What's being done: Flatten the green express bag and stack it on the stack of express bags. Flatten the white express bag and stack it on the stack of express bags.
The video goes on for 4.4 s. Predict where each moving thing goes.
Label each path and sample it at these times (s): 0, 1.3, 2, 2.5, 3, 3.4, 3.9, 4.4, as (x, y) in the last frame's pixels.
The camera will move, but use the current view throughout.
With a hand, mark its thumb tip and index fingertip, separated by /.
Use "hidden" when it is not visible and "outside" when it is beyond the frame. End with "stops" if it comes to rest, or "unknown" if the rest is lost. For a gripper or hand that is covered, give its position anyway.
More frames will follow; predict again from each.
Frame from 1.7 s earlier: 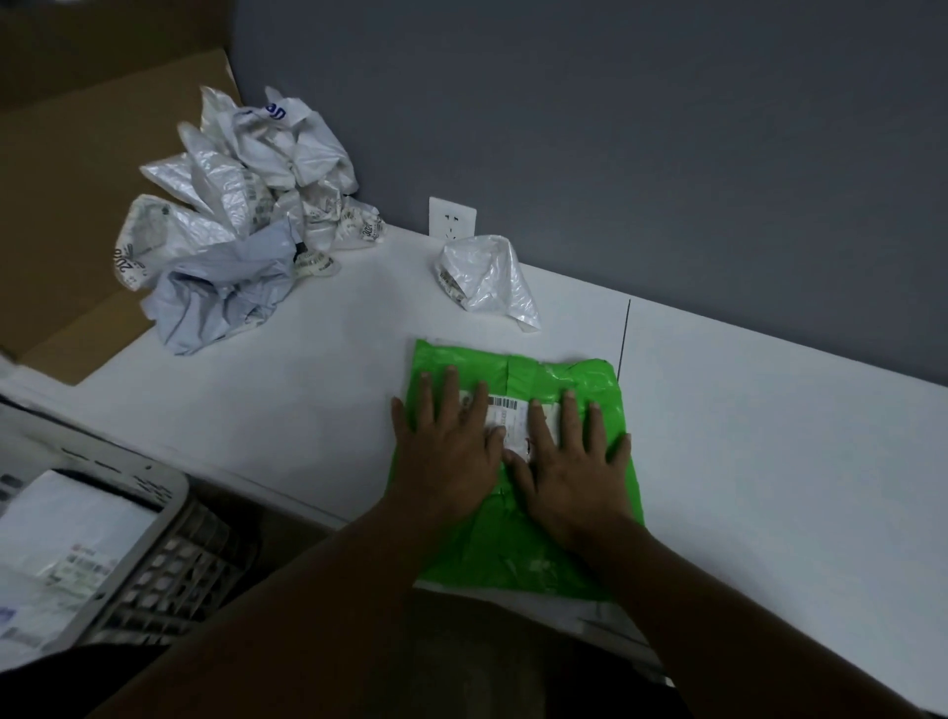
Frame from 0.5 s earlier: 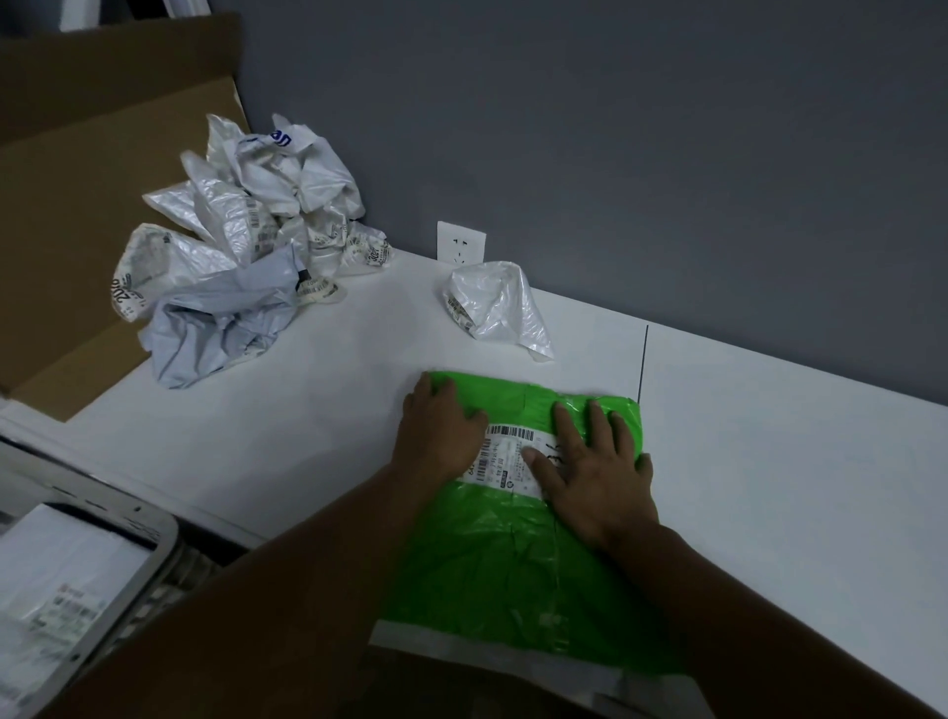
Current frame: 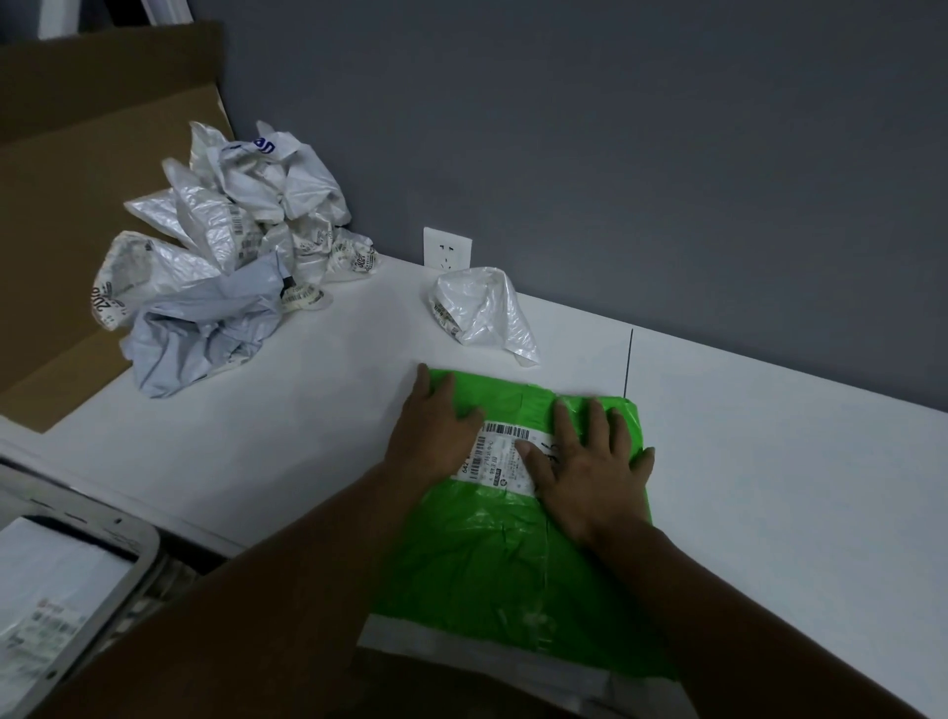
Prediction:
grayish-white express bag: (204, 326) (171, 314) (256, 379) (363, 378) (434, 377) (451, 366) (474, 358) (473, 401)
left hand: (482, 408)/(447, 372) (183, 376)/(131, 353) (180, 358)/(202, 366) unknown
right hand: (528, 444)/(562, 400) (170, 362)/(187, 305) (283, 342)/(232, 324) (398, 347)/(412, 316) (454, 351)/(451, 365) (583, 294)/(588, 288) (526, 310)/(529, 306) (545, 298)/(541, 339)

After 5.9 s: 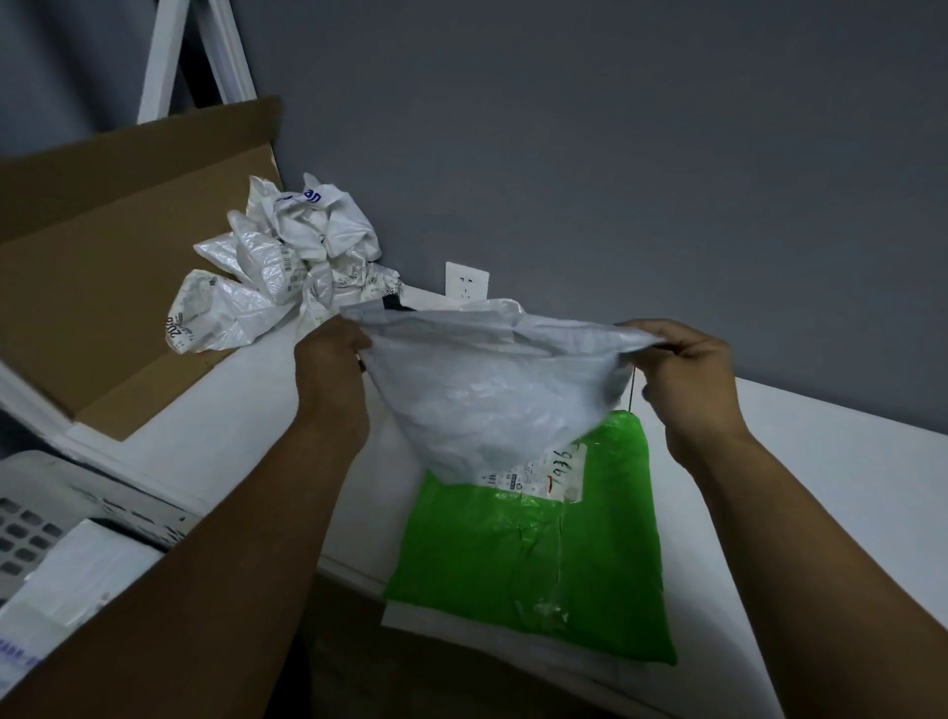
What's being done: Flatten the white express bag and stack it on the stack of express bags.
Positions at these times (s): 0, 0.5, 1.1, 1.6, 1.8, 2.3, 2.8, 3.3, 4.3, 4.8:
grayish-white express bag: (496, 385) (553, 421) (551, 446) (535, 507) (537, 512) (539, 476) (529, 510) (536, 512) (531, 493) (527, 498)
left hand: (365, 338)/(363, 330) (373, 317)/(397, 320) (456, 420)/(452, 418) (441, 418)/(452, 394) (455, 401)/(470, 374) (441, 410)/(435, 418) (434, 470)/(430, 490) (434, 478)/(422, 467) (508, 465)/(499, 438) (507, 466)/(494, 440)
right hand: (630, 355)/(613, 346) (608, 362)/(641, 345) (622, 386)/(643, 392) (611, 412)/(652, 404) (552, 409)/(572, 372) (603, 407)/(594, 423) (609, 473)/(635, 483) (611, 482)/(639, 491) (524, 457)/(537, 419) (521, 457)/(537, 421)

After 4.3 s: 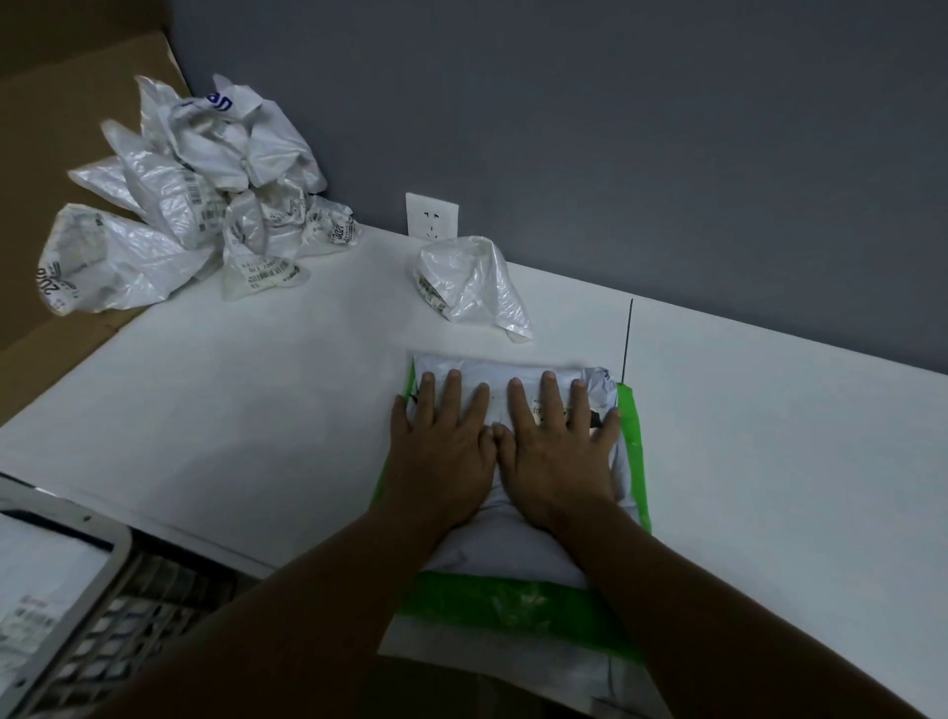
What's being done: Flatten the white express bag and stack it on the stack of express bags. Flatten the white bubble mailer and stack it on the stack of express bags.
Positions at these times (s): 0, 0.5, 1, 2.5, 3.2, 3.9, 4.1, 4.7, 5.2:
grayish-white express bag: (507, 482) (501, 490) (473, 532) stops
white bubble mailer: (471, 285) (471, 285) (471, 285) (420, 338) (429, 351) (436, 344) (445, 341) (452, 316) (470, 345)
left hand: (483, 436)/(473, 403) (482, 437)/(467, 406) (461, 391)/(450, 347) (371, 308)/(394, 314) (367, 328)/(365, 345) (403, 337)/(398, 352) (411, 335)/(399, 331) (340, 304)/(321, 311) (352, 333)/(321, 333)
right hand: (501, 427)/(517, 379) (497, 427)/(517, 382) (470, 336)/(489, 292) (489, 284)/(446, 353) (560, 255)/(547, 285) (423, 340)/(421, 349) (450, 336)/(444, 354) (592, 245)/(544, 269) (588, 280)/(582, 283)

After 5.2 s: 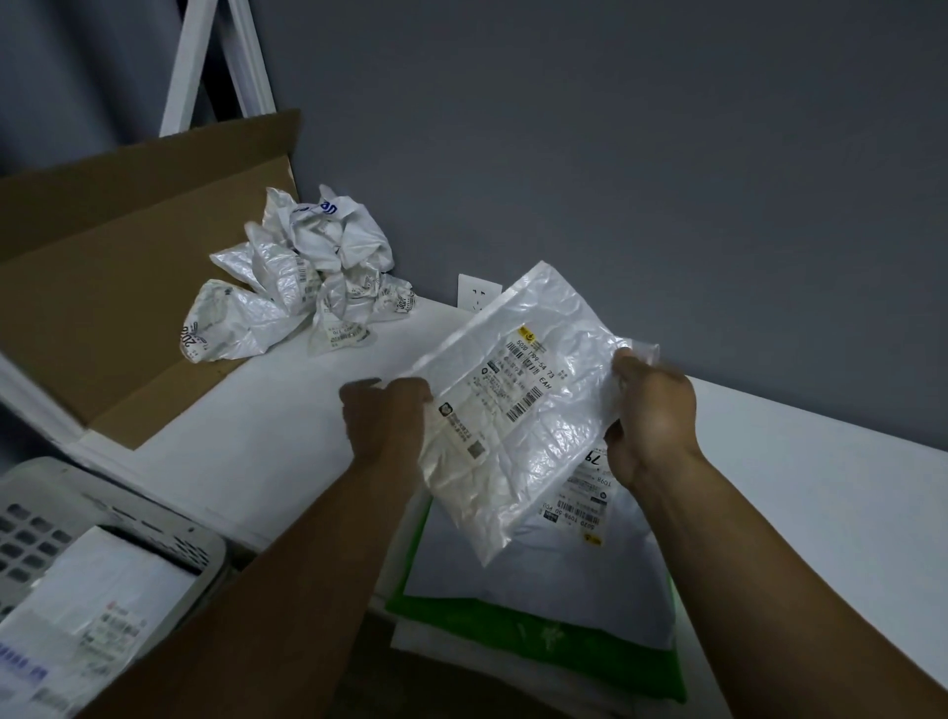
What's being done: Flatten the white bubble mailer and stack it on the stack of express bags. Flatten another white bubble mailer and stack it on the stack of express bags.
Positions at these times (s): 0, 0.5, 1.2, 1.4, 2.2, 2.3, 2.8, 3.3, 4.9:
white bubble mailer: (515, 403) (512, 484) (538, 482) (530, 493) (524, 498) (522, 502) (518, 496) (516, 500) (508, 518)
left hand: (433, 390)/(403, 388) (456, 350)/(441, 393) (453, 451)/(455, 452) (449, 465)/(443, 456) (506, 456)/(505, 405) (506, 466)/(507, 420) (501, 480)/(495, 455) (503, 473)/(500, 433) (186, 351)/(203, 359)
right hand: (613, 359)/(608, 361) (565, 351)/(555, 382) (588, 423)/(594, 430) (588, 442)/(599, 448) (513, 455)/(529, 413) (510, 465)/(524, 422) (509, 479)/(526, 440) (508, 479)/(526, 436) (279, 388)/(298, 344)

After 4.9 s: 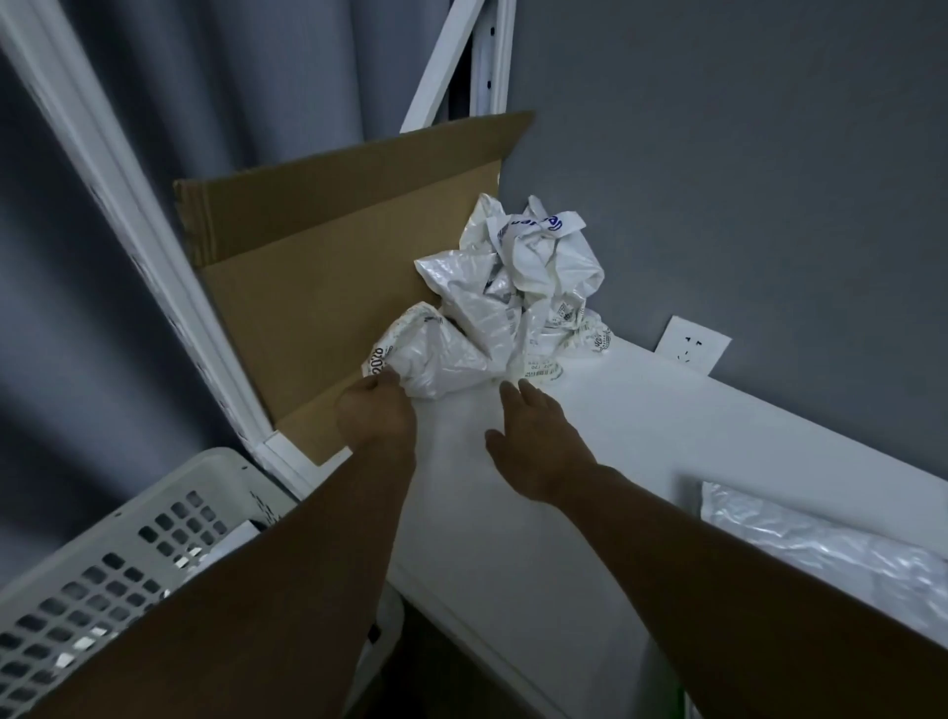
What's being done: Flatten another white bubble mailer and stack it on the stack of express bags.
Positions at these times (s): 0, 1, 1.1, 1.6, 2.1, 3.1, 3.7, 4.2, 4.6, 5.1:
white bubble mailer marked 2028: (430, 353) (688, 470) (699, 469) (733, 469) (792, 460) (863, 529) (873, 594) (893, 533) (870, 661) (841, 681)
left hand: (391, 365)/(402, 376) (614, 469)/(569, 462) (626, 470)/(584, 465) (641, 468)/(607, 451) (749, 467)/(723, 467) (759, 505)/(751, 496) (763, 494)/(749, 491) (739, 512)/(746, 497) (765, 563)/(755, 571) (722, 588)/(722, 590)
right hand: (489, 429)/(507, 377) (789, 499)/(777, 502) (801, 509)/(787, 510) (843, 489)/(833, 518) (881, 529)/(911, 508) outside outside outside (946, 581)/(924, 577) (940, 609)/outside

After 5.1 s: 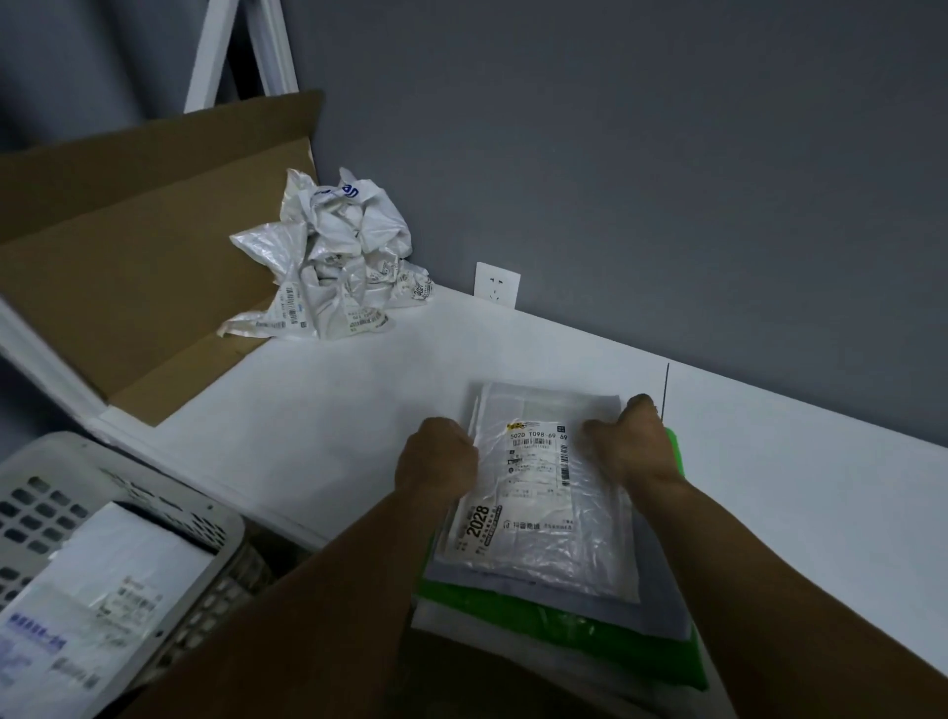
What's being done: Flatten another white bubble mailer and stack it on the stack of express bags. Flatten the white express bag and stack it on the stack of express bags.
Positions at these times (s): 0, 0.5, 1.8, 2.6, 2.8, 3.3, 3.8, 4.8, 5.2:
white bubble mailer marked 2028: (536, 486) (535, 488) (538, 481) (513, 482) (507, 502) stops
white express bag with blue lettering: (339, 212) (339, 212) (339, 212) (339, 212) (339, 212) (339, 212) (322, 209) (373, 322) (453, 332)
left hand: (470, 448)/(474, 451) (513, 425)/(505, 395) (522, 435)/(515, 397) (489, 407)/(474, 367) (441, 389)/(419, 341) (325, 320)/(320, 288) (314, 320)/(297, 286) (346, 306)/(373, 321) (420, 332)/(450, 333)
right hand: (592, 427)/(616, 421) (531, 422)/(552, 388) (527, 431)/(550, 397) (525, 414)/(553, 380) (485, 374)/(512, 343) (329, 288)/(338, 257) (317, 274)/(325, 231) (380, 412)/(365, 344) (455, 365)/(438, 369)

